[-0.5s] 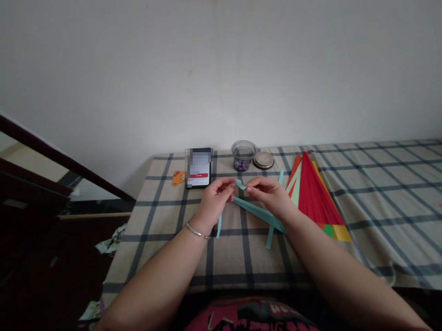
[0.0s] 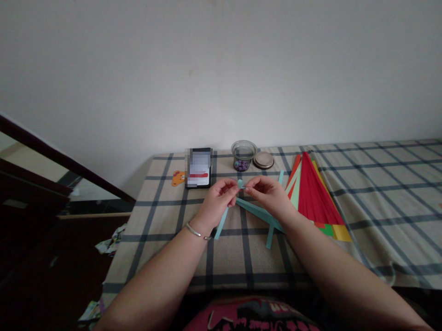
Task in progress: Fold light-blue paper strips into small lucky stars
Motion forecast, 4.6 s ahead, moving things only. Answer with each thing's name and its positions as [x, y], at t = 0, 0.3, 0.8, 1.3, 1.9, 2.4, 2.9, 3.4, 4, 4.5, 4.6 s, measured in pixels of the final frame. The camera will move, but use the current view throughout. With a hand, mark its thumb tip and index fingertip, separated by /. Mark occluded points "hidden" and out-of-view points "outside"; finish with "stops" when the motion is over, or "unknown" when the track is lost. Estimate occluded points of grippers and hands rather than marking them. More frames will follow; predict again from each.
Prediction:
right hand: [243, 189]/[247, 190] [245, 187]/[248, 189] [242, 191]/[244, 192] [245, 190]/[245, 179] [243, 191]/[243, 188] [242, 189]/[242, 187] [242, 189]/[243, 190] [243, 190]/[242, 190] [246, 185]/[250, 189] stops

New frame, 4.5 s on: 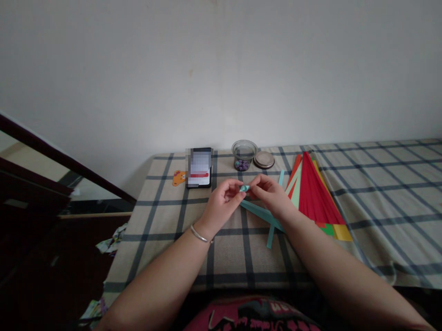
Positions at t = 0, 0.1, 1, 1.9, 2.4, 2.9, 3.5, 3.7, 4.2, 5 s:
left hand: [246, 193]/[242, 186] [246, 193]/[242, 187] [244, 192]/[244, 185] [244, 189]/[238, 192] [242, 189]/[237, 195] [243, 189]/[242, 187] [243, 191]/[240, 181] [244, 190]/[239, 190] [244, 188]/[240, 191] [245, 193]/[243, 188]

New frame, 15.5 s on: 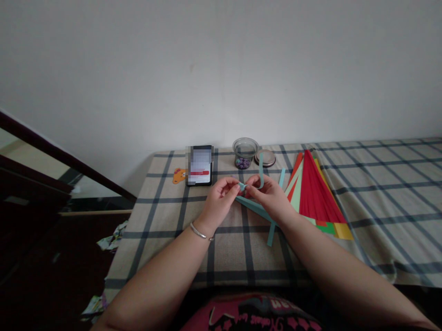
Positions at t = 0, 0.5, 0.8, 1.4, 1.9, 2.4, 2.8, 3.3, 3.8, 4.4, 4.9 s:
left hand: [241, 186]/[239, 186] [241, 187]/[239, 187] [244, 188]/[242, 188] [244, 190]/[248, 185] [243, 189]/[247, 183] [243, 188]/[247, 182] [241, 188]/[248, 181] [243, 188]/[250, 184] [243, 188]/[245, 185] stops

